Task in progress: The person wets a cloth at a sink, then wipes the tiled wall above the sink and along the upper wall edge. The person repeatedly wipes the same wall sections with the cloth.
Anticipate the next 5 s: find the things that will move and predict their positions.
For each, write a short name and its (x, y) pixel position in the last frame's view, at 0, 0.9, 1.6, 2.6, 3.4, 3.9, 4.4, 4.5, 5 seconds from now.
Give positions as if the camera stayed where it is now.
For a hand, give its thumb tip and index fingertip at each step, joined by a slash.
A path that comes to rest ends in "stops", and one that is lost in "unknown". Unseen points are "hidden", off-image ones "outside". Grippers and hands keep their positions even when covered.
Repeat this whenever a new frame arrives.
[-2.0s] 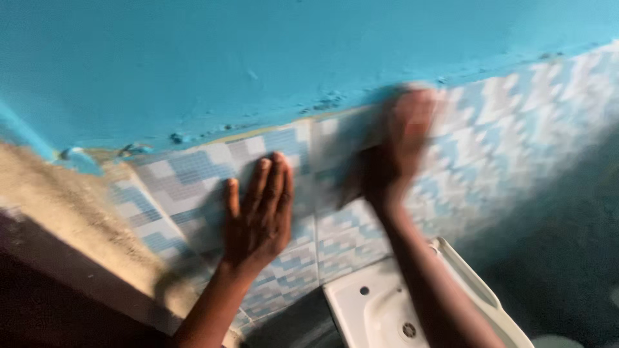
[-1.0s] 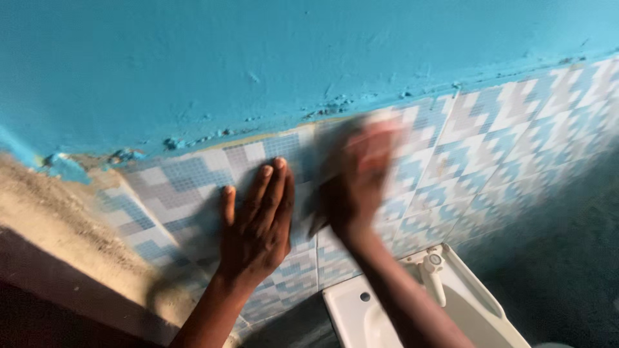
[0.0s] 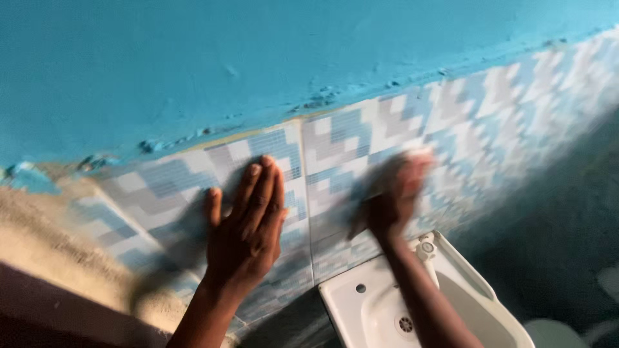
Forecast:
white and red cloth: (406, 174) (379, 179) (358, 225) (453, 120) (419, 118) (420, 114) (481, 105) (513, 121) outside
left hand: (287, 209)/(285, 173) (290, 206)/(289, 173) (314, 210)/(306, 171) (400, 184)/(406, 144) (384, 170)/(392, 135) (388, 167)/(397, 136) (421, 156)/(427, 127) (440, 159)/(445, 128) (594, 285)/(596, 252)
right hand: (360, 188)/(379, 166) (350, 196)/(369, 171) (345, 236)/(366, 213) (435, 155)/(442, 126) (416, 160)/(418, 132) (427, 150)/(421, 124) (470, 138)/(482, 111) (495, 148)/(513, 123) outside

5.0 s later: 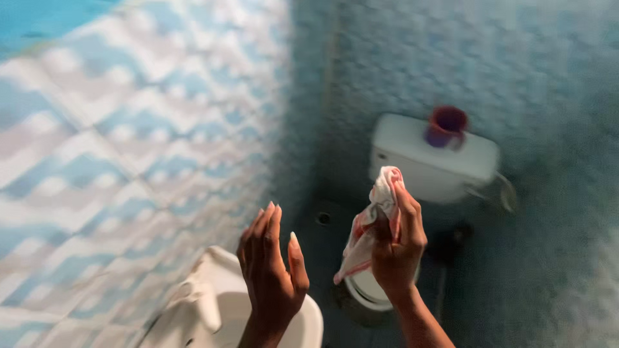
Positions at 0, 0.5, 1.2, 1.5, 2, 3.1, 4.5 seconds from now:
white and red cloth: (375, 215) (507, 254) (555, 203) (525, 209) (466, 191) (236, 231) outside
left hand: (292, 243)/(275, 212) (408, 251)/(398, 216) (475, 187)/(455, 166) (465, 199)/(441, 178) (434, 193)/(400, 175) (175, 303)/(125, 280) outside
right hand: (384, 216)/(394, 187) (516, 243)/(523, 220) (563, 194)/(571, 180) (530, 205)/(537, 186) (470, 188)/(471, 167) (244, 231)/(229, 193) (25, 229)/outside

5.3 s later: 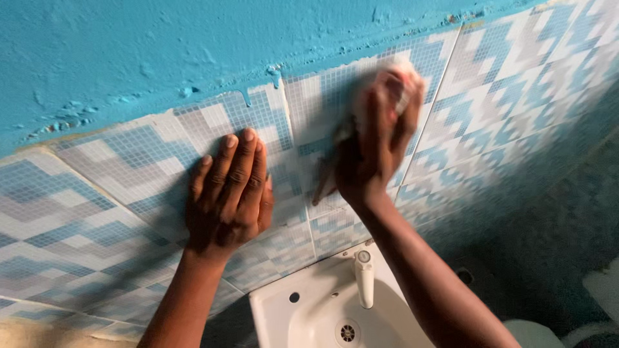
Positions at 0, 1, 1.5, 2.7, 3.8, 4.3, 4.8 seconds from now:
white and red cloth: (387, 97) (343, 168) (344, 193) (369, 178) (387, 180) (386, 193) (442, 63)
left hand: (267, 179)/(260, 143) (270, 184)/(267, 148) (269, 184)/(270, 147) (287, 184)/(298, 148) (293, 169)/(291, 139) (292, 167)/(295, 138) (291, 164)/(294, 135)
right hand: (366, 121)/(386, 101) (315, 182)/(358, 150) (316, 210)/(376, 170) (351, 194)/(367, 170) (370, 190)/(396, 159) (365, 192)/(409, 167) (402, 97)/(449, 61)

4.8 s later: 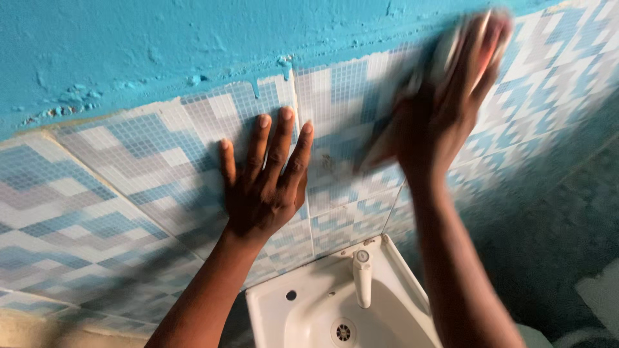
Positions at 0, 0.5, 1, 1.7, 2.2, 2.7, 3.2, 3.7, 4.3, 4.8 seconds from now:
white and red cloth: (462, 58) (338, 191) (380, 165) (497, 83) (472, 57) (484, 57) (463, 76) (490, 122) (488, 86) (531, 70)
left hand: (303, 154)/(309, 125) (309, 152)/(315, 122) (304, 157)/(306, 123) (396, 141)/(424, 109) (405, 112)/(430, 67) (408, 108)/(418, 70) (410, 103)/(422, 66) (442, 108)/(438, 64) stops
right hand: (418, 93)/(471, 55) (342, 206)/(345, 184) (364, 180)/(376, 151) (466, 114)/(488, 82) (446, 93)/(461, 62) (463, 81)/(462, 48) (456, 101)/(476, 63) (472, 132)/(508, 102) (482, 109)/(499, 73) (489, 100)/(526, 57)

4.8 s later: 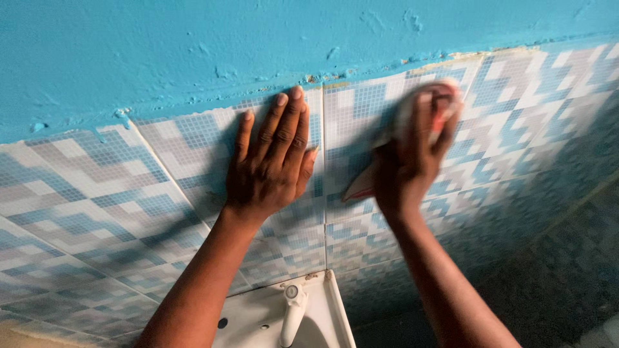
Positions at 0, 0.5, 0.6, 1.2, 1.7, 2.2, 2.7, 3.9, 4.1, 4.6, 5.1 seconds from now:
white and red cloth: (427, 114) (354, 116) (406, 113) (393, 108) (410, 150) (373, 195) (334, 189) (402, 193) (397, 183) (485, 191) (561, 156)
left hand: (314, 149)/(303, 104) (308, 149)/(308, 111) (312, 154)/(309, 114) (303, 160)/(317, 123) (308, 167)/(316, 123) (306, 159)/(322, 121) (313, 162)/(321, 126) (302, 181)/(309, 145) (334, 200)/(350, 170) (397, 198)/(428, 163) (454, 195)/(487, 158)
right hand: (393, 141)/(416, 101) (340, 143)/(335, 112) (376, 135)/(385, 96) (355, 144)/(370, 112) (377, 160)/(413, 134) (356, 211)/(370, 182) (327, 212)/(321, 190) (384, 211)/(407, 183) (381, 203)/(400, 177) (461, 201)/(525, 181) (515, 171)/(588, 143)

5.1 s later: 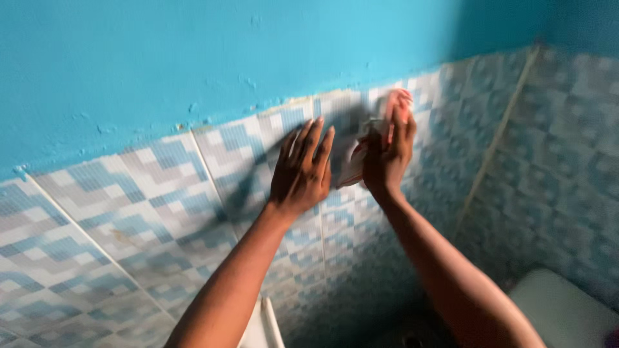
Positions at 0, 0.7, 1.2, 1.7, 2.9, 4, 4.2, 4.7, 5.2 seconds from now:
white and red cloth: (389, 118) (338, 125) (351, 94) (369, 99) (335, 157) (377, 159) (375, 161) (381, 179) (375, 185)
left hand: (326, 159)/(329, 127) (310, 141)/(322, 112) (307, 138)/(322, 110) (303, 136)/(320, 110) (317, 137)/(327, 112) (311, 136)/(328, 114) (311, 134)/(328, 113) (316, 131)/(331, 111) (319, 129)/(332, 110)
right hand: (372, 137)/(395, 105) (327, 155)/(321, 126) (351, 124)/(350, 92) (361, 122)/(367, 92) (341, 181)/(322, 161) (366, 180)/(360, 158) (371, 174)/(373, 153) (376, 192)/(380, 166) (367, 199)/(377, 175)

